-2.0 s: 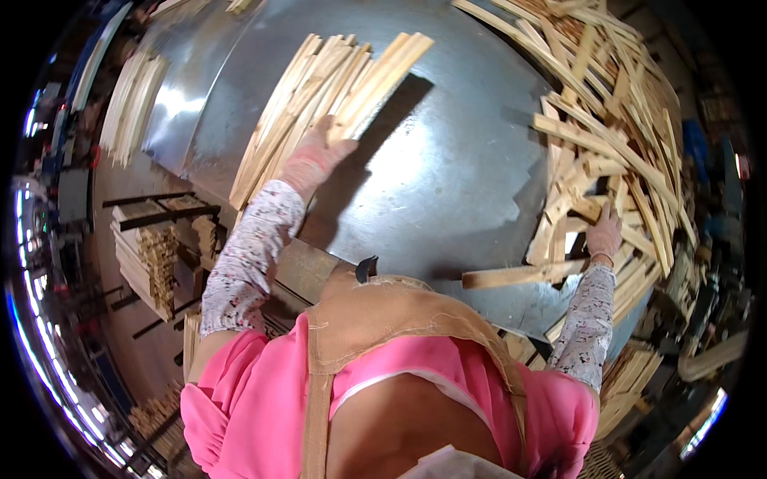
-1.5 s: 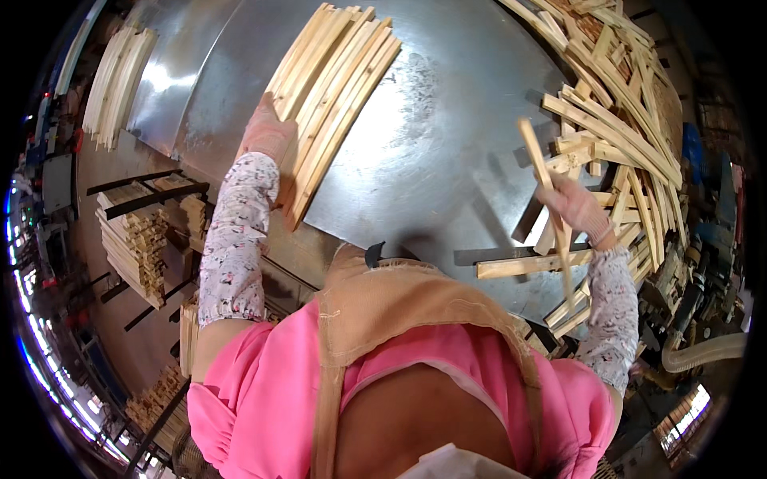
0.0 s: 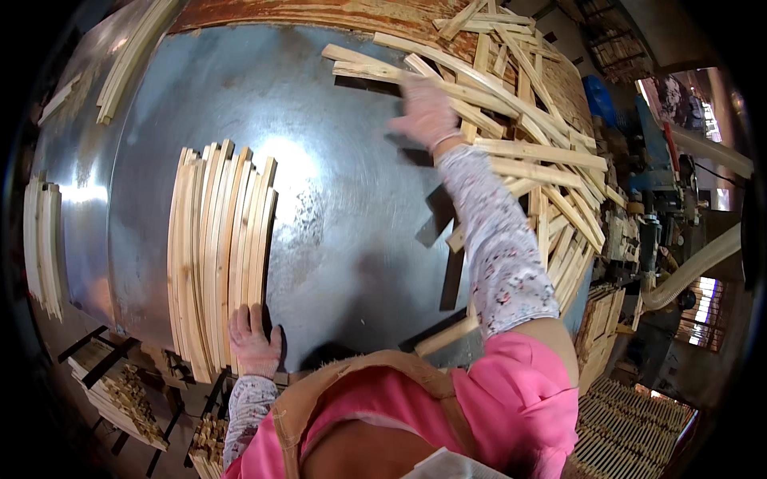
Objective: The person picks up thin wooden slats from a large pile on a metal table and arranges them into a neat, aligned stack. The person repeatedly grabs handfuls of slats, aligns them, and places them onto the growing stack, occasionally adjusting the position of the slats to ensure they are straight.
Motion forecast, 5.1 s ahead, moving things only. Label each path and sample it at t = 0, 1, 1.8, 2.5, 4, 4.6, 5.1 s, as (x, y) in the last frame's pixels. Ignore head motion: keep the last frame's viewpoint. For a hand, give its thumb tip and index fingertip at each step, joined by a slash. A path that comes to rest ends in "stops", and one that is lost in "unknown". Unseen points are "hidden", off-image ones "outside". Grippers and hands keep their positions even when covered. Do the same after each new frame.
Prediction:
thin wooden slat: (401, 74) (300, 240) (270, 263) hidden hidden hidden hidden
thin wooden slat: (419, 84) (319, 257) (280, 256) hidden hidden hidden hidden
thin wooden slat: hidden (504, 189) (358, 272) (271, 274) hidden hidden hidden
knotty wooden slat: hidden hidden hidden (220, 292) (135, 266) (144, 287) (144, 287)
thin wooden slat: hidden hidden hidden hidden (150, 263) (162, 224) (512, 367)
thin wooden slat: (461, 329) (461, 329) (461, 329) (461, 329) (461, 329) (461, 329) (468, 294)
left hand: (275, 331)/(254, 306) (299, 298)/(279, 285) (281, 345)/(270, 322) (229, 363)/(215, 337) (148, 293)/(140, 286) (179, 272)/(177, 259) (430, 324)/(444, 298)
right hand: (391, 119)/(404, 72) (321, 280)/(313, 267) (342, 255)/(347, 245) (265, 266)/(289, 243) (270, 314)/(288, 282) (305, 328)/(307, 297) (501, 362)/(503, 360)

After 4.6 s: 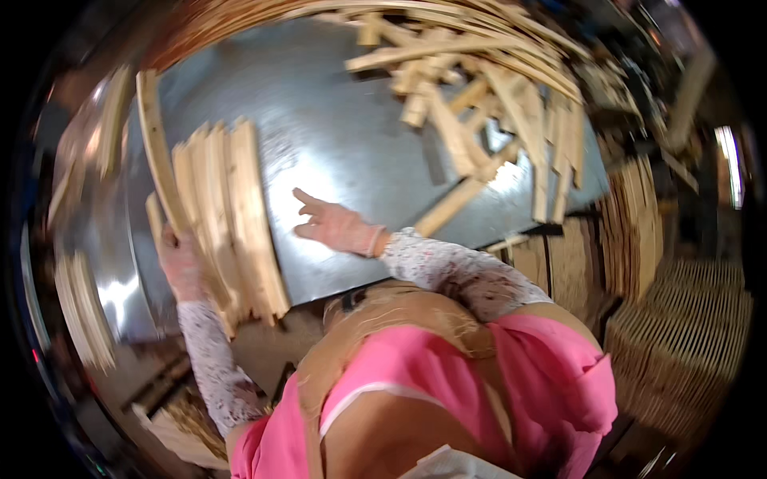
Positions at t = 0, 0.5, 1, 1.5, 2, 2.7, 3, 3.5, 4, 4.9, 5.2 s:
thin wooden slat: (168, 192) (558, 251) (516, 226) hidden hidden hidden hidden hidden hidden hidden hidden
thin wooden slat: (465, 192) (473, 172) (454, 201) (269, 192) (269, 197) hidden hidden hidden hidden hidden hidden
thin wooden slat: hidden hidden hidden (419, 47) (419, 47) (412, 35) (357, 98) (266, 197) hidden hidden hidden
small bunch of wooden slats: hidden hidden hidden hidden hidden hidden (436, 36) (414, 72) (421, 23) (282, 204) hidden
left hand: (187, 225)/(186, 221) (436, 210)/(436, 179) (413, 251)/(399, 223) (285, 260)/(262, 253) (286, 274)/(262, 253) (392, 149)/(373, 141) (391, 111)/(386, 110) (281, 262)/(255, 250) (292, 232)/(262, 226) (311, 270)/(291, 247) (311, 263)/(283, 242)
right hand: (302, 233)/(298, 208) (544, 249)/(546, 248) (509, 230)/(506, 230) (467, 237)/(457, 225) (389, 60)/(388, 50) (391, 35)/(403, 36) (359, 62)/(360, 65) (431, 62)/(409, 46) outside (321, 240)/(324, 222) (439, 141)/(454, 107)

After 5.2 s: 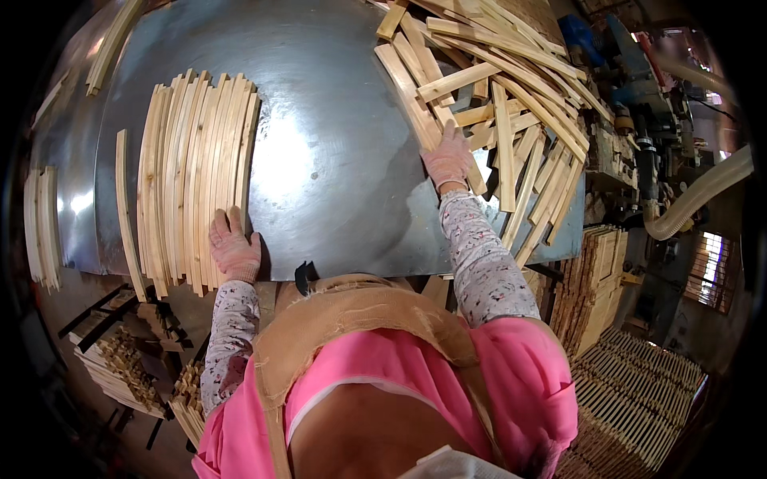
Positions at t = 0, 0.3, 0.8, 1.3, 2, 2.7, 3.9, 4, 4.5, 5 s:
aligned stack of wooden slats: (195, 180) (195, 180) (195, 180) (195, 180) (195, 180) (195, 180) (107, 209) (115, 214) (104, 209) (104, 209)
thin wooden slat: (410, 105) (414, 117) (394, 121) (271, 166) (248, 170) hidden hidden hidden hidden hidden
thin wooden slat: (425, 105) (425, 112) (404, 124) (306, 154) (276, 158) (256, 164) hidden hidden hidden hidden
knotty wooden slat: hidden (437, 111) (414, 109) (367, 132) (316, 155) (282, 171) hidden hidden hidden hidden
thin wooden slat: hidden hidden hidden hidden hidden hidden (205, 70) (205, 70) (205, 154) (117, 167)
left hand: (254, 236)/(232, 207) (284, 221)/(264, 194) (359, 190)/(352, 178) (286, 221)/(274, 209) (286, 248)/(261, 221) (249, 234)/(236, 208) (93, 250)/(80, 245) (91, 247)/(77, 242) (213, 170)/(211, 146) (136, 189)/(120, 174)
right hand: (423, 151)/(452, 122) (440, 161)/(465, 138) (403, 157)/(424, 140) (303, 188)/(309, 179) (309, 167)/(329, 138) (275, 179)/(299, 154) (133, 200)/(144, 170) (159, 146)/(155, 126) (247, 57)/(263, 28) (277, 99)/(290, 66)

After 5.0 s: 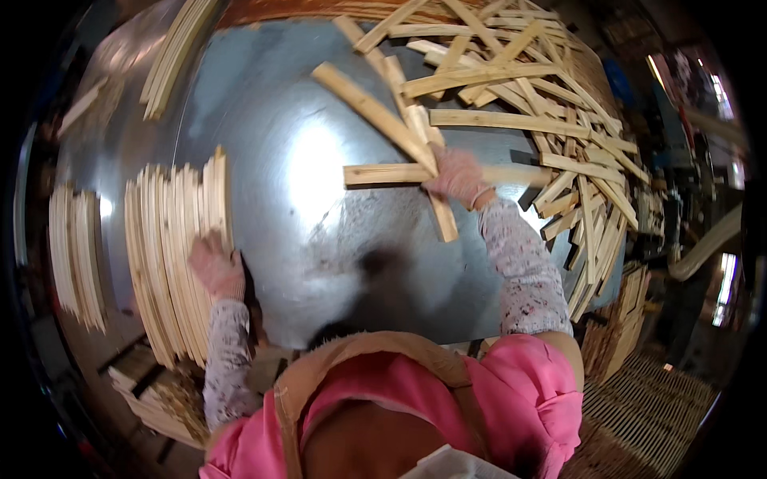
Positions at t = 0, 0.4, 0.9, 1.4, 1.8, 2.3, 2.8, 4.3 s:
thin wooden slat: (431, 175) (325, 222) (232, 237) hidden hidden hidden hidden hidden
thin wooden slat: (375, 116) (318, 138) (237, 228) (233, 208) hidden hidden hidden hidden
thin wooden slat: (434, 186) (434, 186) (434, 186) (356, 197) (311, 209) (217, 286) hidden hidden
thin wooden slat: (509, 121) (509, 121) (509, 121) (509, 121) (405, 99) (376, 198) (254, 247) hidden
thin wooden slat: hidden hidden hidden (474, 103) (406, 112) (310, 136) (300, 203) hidden
thin wooden slat: hidden hidden hidden (391, 91) (391, 91) (391, 91) (391, 91) (397, 72)
left hand: (238, 251)/(215, 231) (338, 239)/(347, 243) (259, 280)/(239, 260) (353, 232)/(351, 222) (320, 253)/(321, 249) (283, 278)/(261, 259) (275, 303)/(258, 294) (337, 135)/(337, 113)
right hand: (424, 181)/(432, 145) (323, 162)/(318, 174) (276, 329)/(284, 322) (377, 218)/(382, 204) (471, 116)/(460, 89) (339, 158)/(341, 140) (312, 240)/(317, 222) (446, 73)/(462, 69)

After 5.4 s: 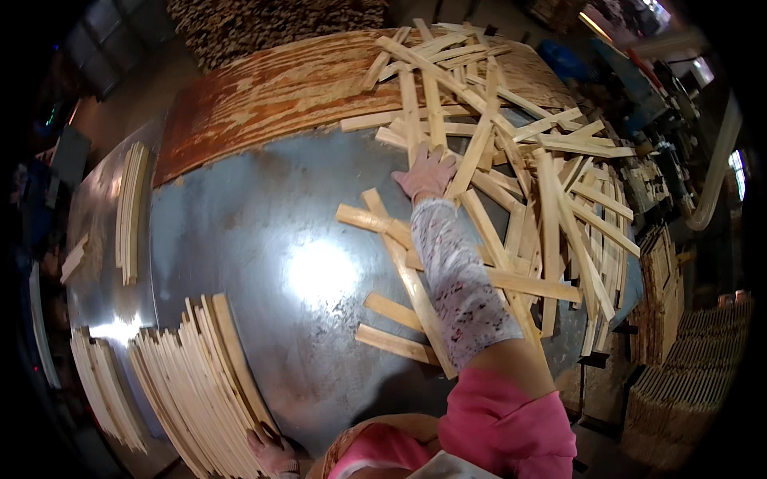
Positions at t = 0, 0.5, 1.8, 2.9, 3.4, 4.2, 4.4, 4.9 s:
thin wooden slat: (413, 126) (343, 206) (330, 380) (330, 380) (351, 334) hidden hidden hidden
thin wooden slat: hidden (376, 312) (405, 367) (266, 395) hidden hidden hidden hidden
small bunch of wooden slats: hidden hidden (484, 333) (360, 343) (300, 375) hidden hidden hidden
thin wooden slat: hidden hidden hidden (436, 363) (451, 360) (473, 355) (460, 332) (277, 394)
pair of wooden slats: hidden hidden (405, 465) (405, 465) (421, 419) (436, 365) (440, 358) (362, 402)
left hand: (280, 438)/(255, 425) (267, 422)/(251, 413) (365, 426)/(350, 402) (286, 439)/(266, 431) outside (417, 389)/(411, 368) (397, 389)/(386, 366) (358, 394)/(334, 381)
right hand: (399, 173)/(428, 142) (397, 263)/(404, 220) (499, 352)/(500, 327) (341, 376)/(337, 359) (360, 326)/(369, 296) (508, 358)/(530, 317) (507, 365)/(518, 326) (425, 391)/(410, 388)

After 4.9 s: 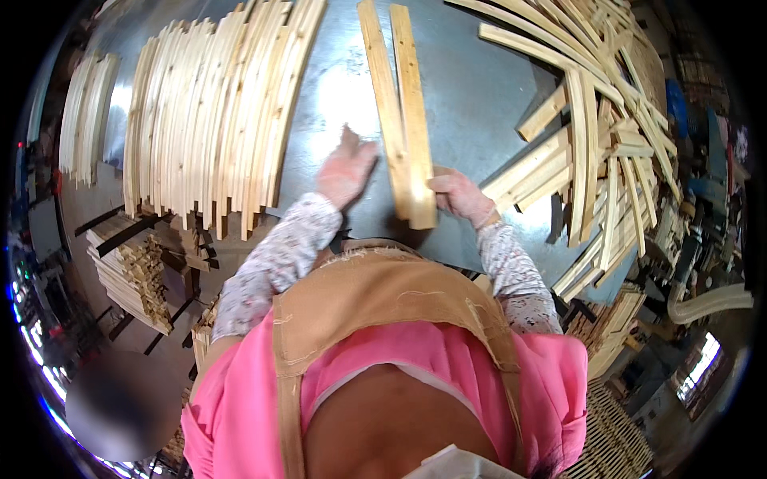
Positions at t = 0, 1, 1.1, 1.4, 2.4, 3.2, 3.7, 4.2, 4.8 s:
pair of wooden slats: (401, 117) (316, 59) (316, 59) (316, 59) hidden hidden hidden hidden hidden
thin wooden slat: hidden outside outside (473, 33) (458, 45) (309, 100) hidden hidden hidden
thin wooden slat: hidden (512, 16) (512, 16) (478, 53) (444, 109) (324, 95) hidden hidden hidden
thin wooden slat: hidden outside outside outside (431, 10) (431, 10) (376, 58) (339, 58) hidden
thin wooden slat: hidden outside outside outside (464, 55) (464, 55) (450, 29) (376, 31) (343, 71)
left hand: (370, 144)/(350, 126) (346, 148)/(343, 118) (352, 144)/(350, 114) (397, 92)/(391, 89) (443, 63)/(448, 68) (314, 182)/(299, 151) (374, 127)/(374, 124) (363, 95)/(359, 92) (328, 174)/(308, 143)
right hand: (434, 183)/(417, 177) outside (539, 3)/(558, 6) (484, 45)/(508, 37) (439, 98)/(440, 83) (335, 142)/(344, 124) (455, 96)/(478, 74) (366, 137)/(371, 128) (353, 150)/(350, 130)

